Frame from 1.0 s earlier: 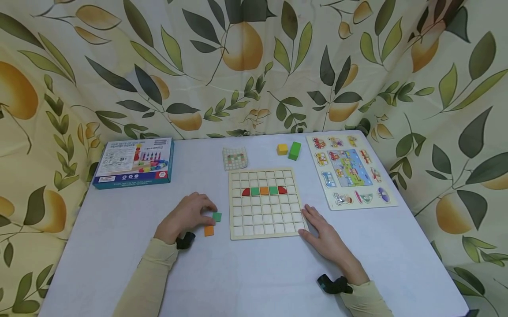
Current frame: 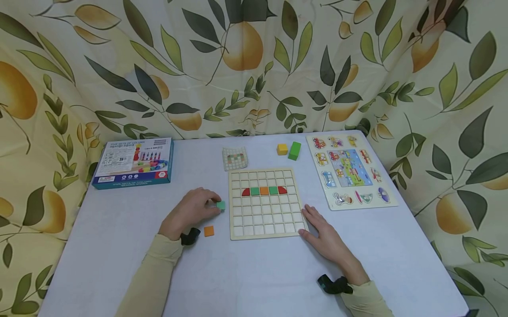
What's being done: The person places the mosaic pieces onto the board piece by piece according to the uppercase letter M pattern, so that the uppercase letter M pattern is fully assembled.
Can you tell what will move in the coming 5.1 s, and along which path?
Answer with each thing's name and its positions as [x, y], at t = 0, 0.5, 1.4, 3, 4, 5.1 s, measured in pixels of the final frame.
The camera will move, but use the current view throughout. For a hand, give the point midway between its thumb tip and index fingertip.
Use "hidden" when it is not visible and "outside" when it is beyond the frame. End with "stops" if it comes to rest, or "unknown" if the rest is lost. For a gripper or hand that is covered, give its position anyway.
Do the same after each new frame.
green square mosaic tile: [221, 205] [236, 199] [246, 199] stops
left hand: [230, 207] [245, 201] [255, 200] [244, 202] [215, 207] [205, 215]

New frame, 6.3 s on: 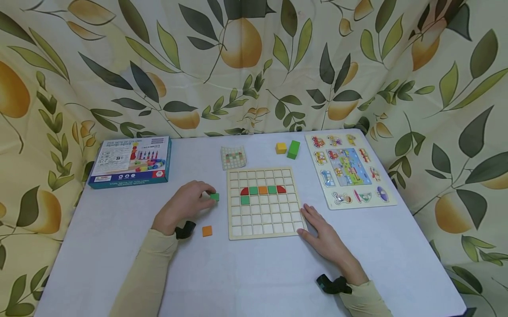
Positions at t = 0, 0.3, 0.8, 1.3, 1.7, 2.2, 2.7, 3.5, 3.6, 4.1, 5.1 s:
green square mosaic tile: [214, 197] [227, 195] [240, 195] [253, 194] [262, 197] stops
left hand: [225, 199] [238, 198] [250, 198] [263, 196] [272, 199] [275, 200] [275, 201] [244, 196] [235, 196] [196, 202] [180, 218]

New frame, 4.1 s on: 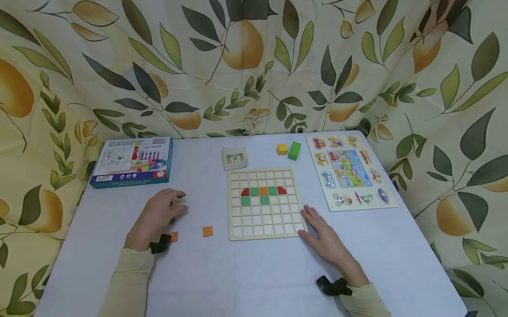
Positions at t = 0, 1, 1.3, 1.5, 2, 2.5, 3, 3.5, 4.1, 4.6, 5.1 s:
green square mosaic tile: [170, 218] [170, 218] [171, 213] [174, 210] [188, 200] [213, 190] [232, 186] [251, 187] [269, 191] [275, 193] [283, 196]
left hand: [197, 202] [180, 218] [183, 213] [185, 210] [200, 202] [224, 194] [243, 187] [261, 187] [278, 191] [286, 194] [294, 197]

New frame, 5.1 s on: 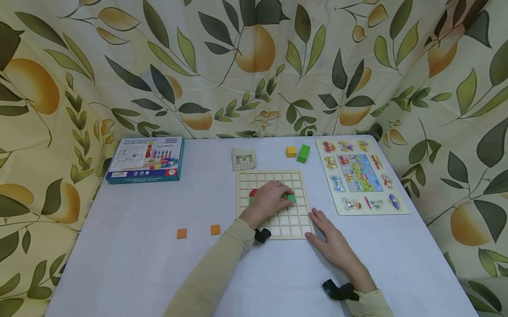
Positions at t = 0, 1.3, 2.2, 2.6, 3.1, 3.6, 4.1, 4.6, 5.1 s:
orange square mosaic tile: [215, 230] [215, 230] [215, 230] [215, 230] [215, 229] [216, 225] [221, 217] [234, 210] [249, 206]
left hand: [302, 200] [297, 201] [237, 209] [225, 226] [224, 230] [226, 226] [232, 218] [244, 211] [258, 207]

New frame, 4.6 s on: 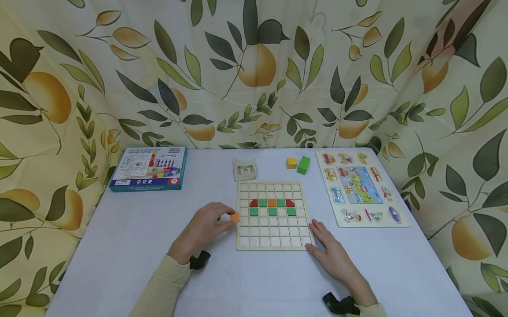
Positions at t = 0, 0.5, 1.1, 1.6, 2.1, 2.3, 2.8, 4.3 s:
orange square mosaic tile: [235, 217] [249, 214] [255, 218] stops
left hand: [244, 219] [258, 216] [264, 219] [264, 221] [263, 221] [259, 220] [236, 219] [194, 243]

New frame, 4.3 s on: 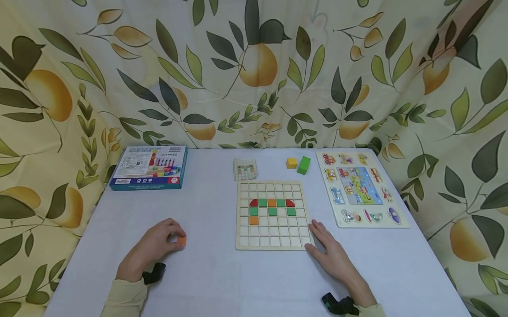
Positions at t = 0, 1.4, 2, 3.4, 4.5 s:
orange square mosaic tile: [182, 240] [222, 212] [249, 211] [292, 218] hidden
left hand: [194, 242] [234, 214] [260, 212] [302, 223] unknown

